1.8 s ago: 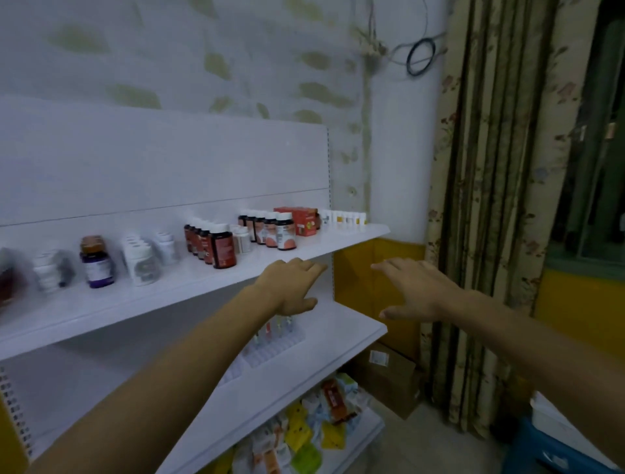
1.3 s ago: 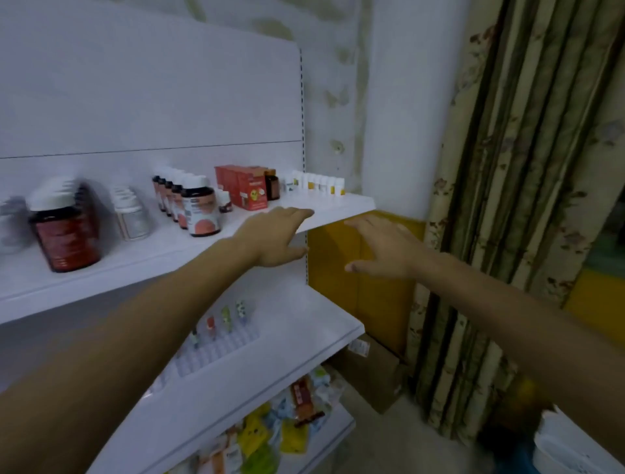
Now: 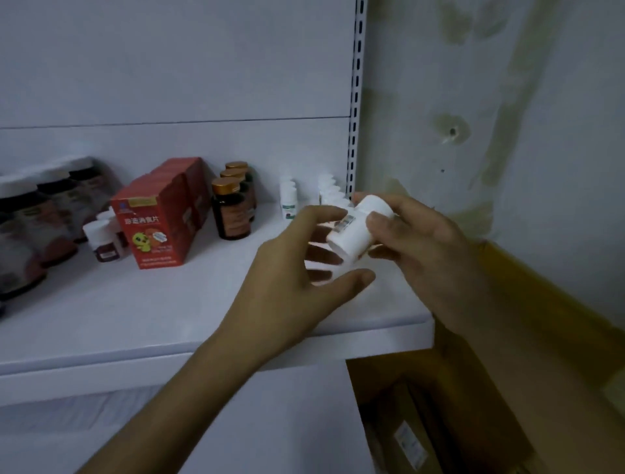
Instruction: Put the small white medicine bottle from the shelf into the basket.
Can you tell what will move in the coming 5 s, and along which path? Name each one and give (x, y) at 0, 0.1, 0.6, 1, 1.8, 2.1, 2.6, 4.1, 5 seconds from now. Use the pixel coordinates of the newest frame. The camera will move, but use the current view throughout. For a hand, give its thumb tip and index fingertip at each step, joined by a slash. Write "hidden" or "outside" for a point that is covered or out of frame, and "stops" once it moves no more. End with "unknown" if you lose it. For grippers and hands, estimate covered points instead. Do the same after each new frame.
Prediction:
small white bottle with yellow label: (358, 229) (365, 226) (362, 219) (344, 230) (347, 248) (356, 256) (440, 265) hidden hidden
left hand: (374, 276)/(353, 214) (396, 263)/(364, 201) (394, 243)/(359, 205) (360, 263)/(332, 227) (360, 277)/(347, 247) (365, 273)/(354, 265) (421, 278)/(414, 257) unknown
right hand: (360, 218)/(353, 199) (367, 221)/(352, 193) (381, 216)/(357, 179) (363, 217)/(340, 188) (362, 225)/(338, 205) (361, 230)/(341, 218) (420, 241)/(404, 224) unknown

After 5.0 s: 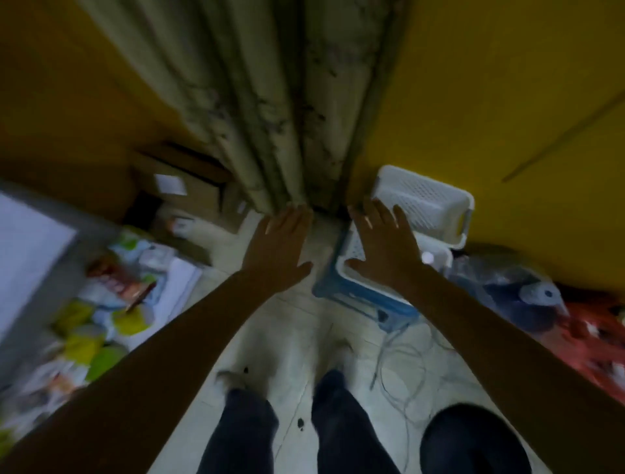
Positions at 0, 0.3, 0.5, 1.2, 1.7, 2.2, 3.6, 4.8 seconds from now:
left hand: (318, 254)/(309, 199) outside unknown
right hand: (340, 257)/(352, 199) (32, 219)/outside unknown

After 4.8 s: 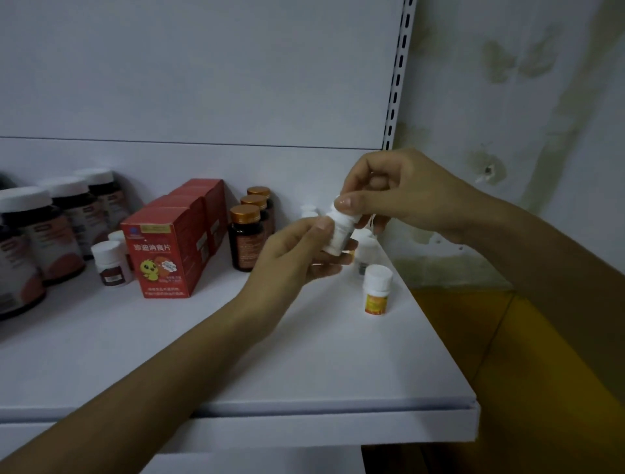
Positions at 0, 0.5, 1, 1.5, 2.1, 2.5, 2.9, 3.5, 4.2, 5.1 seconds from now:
small white bottle with yellow label: (338, 229) (327, 216) (354, 214) (354, 230) (362, 228) outside hidden hidden hidden hidden
left hand: (330, 226)/(348, 226) (350, 240)/(327, 205) (341, 226)/(355, 204) (337, 217)/(368, 213) (349, 242)/(358, 220) outside/(486, 472) unknown
right hand: (338, 202)/(342, 196) (346, 203)/(326, 187) (361, 187)/(350, 189) (354, 207)/(348, 201) (367, 221)/(344, 194) outside/(491, 392) unknown

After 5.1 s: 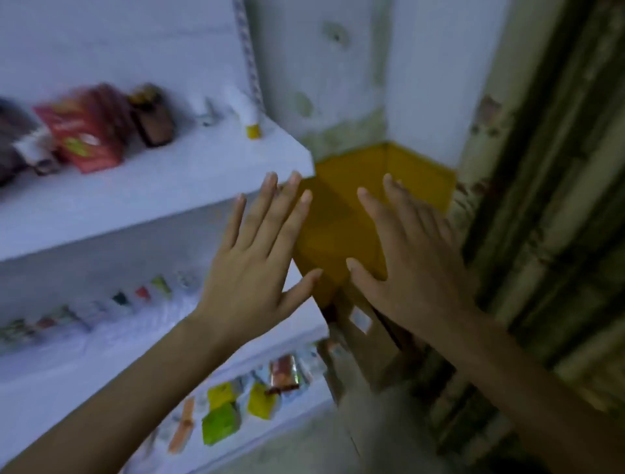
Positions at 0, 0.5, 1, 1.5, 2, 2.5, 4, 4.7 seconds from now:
small white bottle with yellow label: (234, 107) (234, 107) (240, 105) (214, 49) (192, 42) (191, 48) (228, 57) (240, 105)
left hand: (320, 263)/(301, 192) (180, 114)/(153, 69) (233, 109)/(224, 114) (205, 65)/(221, 69) (210, 61)/(197, 59) (206, 72)/(188, 49) (230, 78)/(225, 58) (223, 103)/(222, 91)
right hand: (348, 259)/(365, 189) (240, 83)/(240, 66) (227, 107)/(243, 92) (218, 43)/(210, 42) (203, 47)/(187, 34) (210, 57)/(186, 41) (243, 58)/(230, 43) (234, 112)/(235, 101)

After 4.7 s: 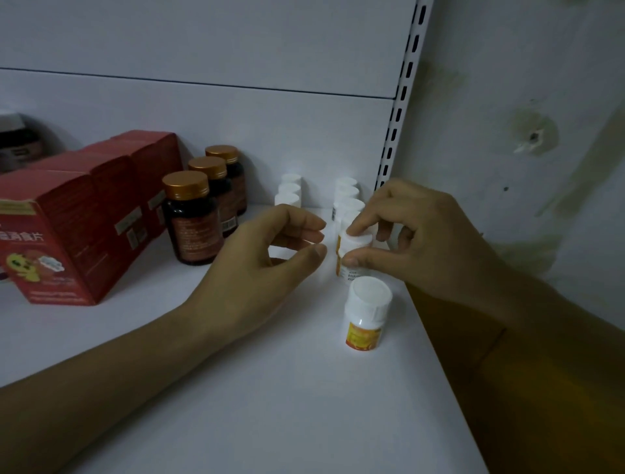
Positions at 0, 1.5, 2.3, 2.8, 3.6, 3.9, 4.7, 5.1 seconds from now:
small white bottle with yellow label: (351, 212) (277, 144) (307, 158) (323, 157) (354, 221) (347, 230) stops
small white bottle with yellow label: (346, 196) (346, 196) (346, 196) (346, 196) (349, 201) (350, 201) (343, 154) (284, 153)
left hand: (323, 244)/(330, 225) (326, 202)/(277, 154) (310, 197)/(311, 160) (328, 231)/(306, 148) (340, 281)/(360, 227) (339, 267)/(337, 214) (322, 215)/(317, 162) (287, 175)/(294, 152)
right hand: (338, 263)/(346, 231) (307, 141)/(293, 104) (357, 165)/(327, 119) (363, 161)/(343, 121) (340, 213)/(341, 210) (344, 185)/(361, 186) (352, 114)/(361, 118) (331, 138)/(316, 118)

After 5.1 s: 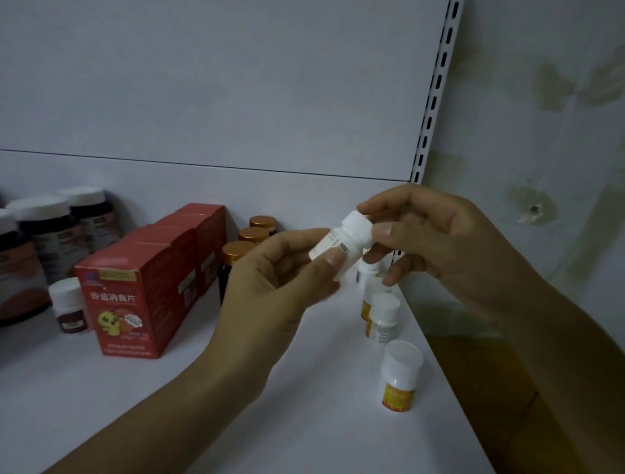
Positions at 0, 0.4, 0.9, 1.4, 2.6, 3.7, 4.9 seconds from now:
small white bottle with yellow label: (342, 244) (355, 248) (361, 251) (392, 255) (374, 279) stops
small white bottle with yellow label: (367, 271) (367, 271) (367, 271) (367, 271) (372, 261) (351, 233) (383, 242)
left hand: (342, 259)/(341, 237) (356, 269)/(338, 227) (355, 284)/(348, 230) (380, 321)/(367, 270) (358, 300)/(365, 274) (357, 274)/(343, 223) (377, 331)/(366, 274)
right hand: (371, 228)/(360, 214) (382, 254)/(368, 217) (394, 247)/(375, 210) (391, 248)/(397, 233) (361, 247)/(380, 244) (376, 231)/(366, 202) (370, 237)/(377, 221)

